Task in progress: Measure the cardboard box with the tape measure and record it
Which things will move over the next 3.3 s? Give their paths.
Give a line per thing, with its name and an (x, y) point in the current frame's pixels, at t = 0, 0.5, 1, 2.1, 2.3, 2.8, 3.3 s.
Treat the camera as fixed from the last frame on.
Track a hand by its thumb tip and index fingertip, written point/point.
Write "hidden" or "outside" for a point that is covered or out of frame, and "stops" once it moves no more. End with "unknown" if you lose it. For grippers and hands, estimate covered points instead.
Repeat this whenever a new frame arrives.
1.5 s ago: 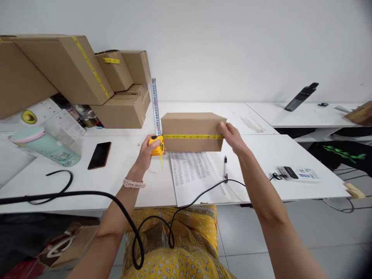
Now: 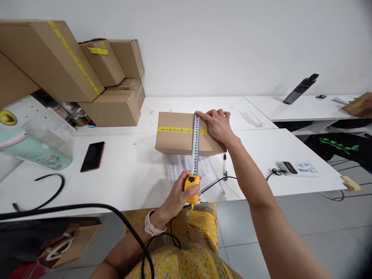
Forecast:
cardboard box with yellow tape stripe: (189, 133) (189, 133) (191, 143) (182, 138) stops
yellow tape measure: (192, 188) (193, 189) (148, 168) (176, 213) (181, 211) (168, 143) (167, 134)
black and white pen: (225, 166) (225, 166) (225, 166) (225, 166) (225, 166) (226, 167) (246, 155)
left hand: (201, 185)/(195, 179) (202, 187)/(196, 179) (148, 166)/(147, 159) (179, 225)/(183, 199) (184, 229)/(185, 185) (177, 159)/(168, 132) (177, 143)/(174, 129)
right hand: (207, 118)/(196, 113) (208, 117)/(197, 113) (214, 130)/(223, 115) (246, 160)/(239, 155) (230, 183)/(228, 181) (227, 159)/(231, 159) (246, 153)/(248, 145)

